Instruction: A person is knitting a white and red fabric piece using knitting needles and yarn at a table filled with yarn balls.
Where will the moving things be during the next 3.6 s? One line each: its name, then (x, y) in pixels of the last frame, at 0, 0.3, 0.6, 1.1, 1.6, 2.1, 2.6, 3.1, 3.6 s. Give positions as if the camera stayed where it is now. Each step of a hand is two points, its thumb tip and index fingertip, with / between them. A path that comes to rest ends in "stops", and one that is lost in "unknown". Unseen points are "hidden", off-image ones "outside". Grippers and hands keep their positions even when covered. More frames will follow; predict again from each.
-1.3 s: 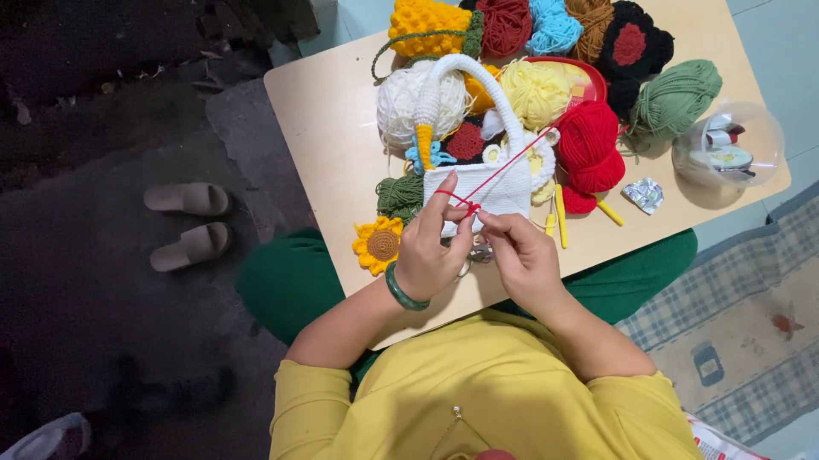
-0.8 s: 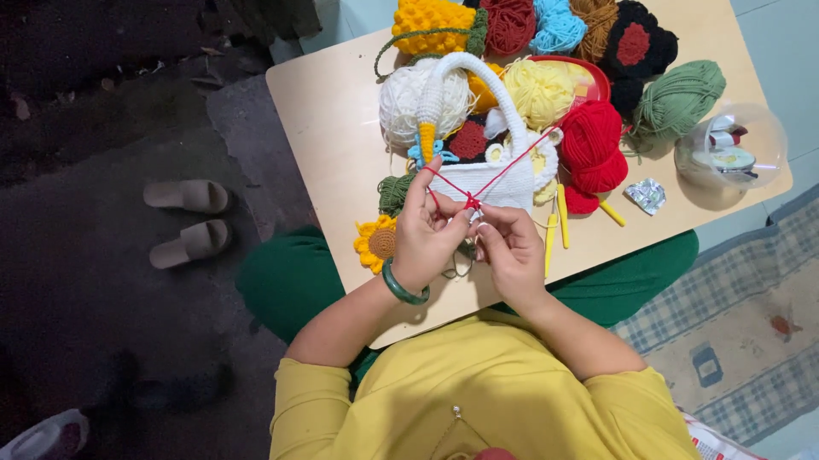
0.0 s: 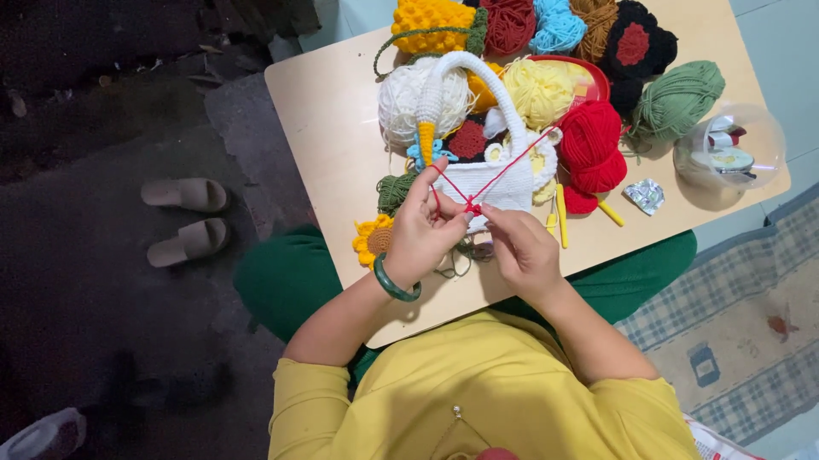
small red crochet piece: (472, 208) (472, 215) (473, 219) (476, 217) (477, 210) (474, 218) (468, 223) (472, 226) (477, 222)
yellow-handled crochet hook: (486, 217) (486, 222) (487, 225) (489, 225) (492, 256) (488, 232) stops
left hand: (469, 218)/(442, 159) (465, 220)/(454, 162) (469, 229)/(470, 173) (468, 225)/(469, 166) (467, 218)/(454, 161) (465, 224)/(459, 163) (460, 227)/(464, 169) (465, 233)/(476, 181) (467, 218)/(472, 179)
right hand: (494, 227)/(482, 210) (499, 233)/(482, 214) (501, 234)/(479, 212) (497, 236)/(483, 214) (488, 228)/(482, 201) (494, 230)/(493, 211) (499, 236)/(487, 227) (494, 234)/(479, 213) (492, 232)/(479, 210)

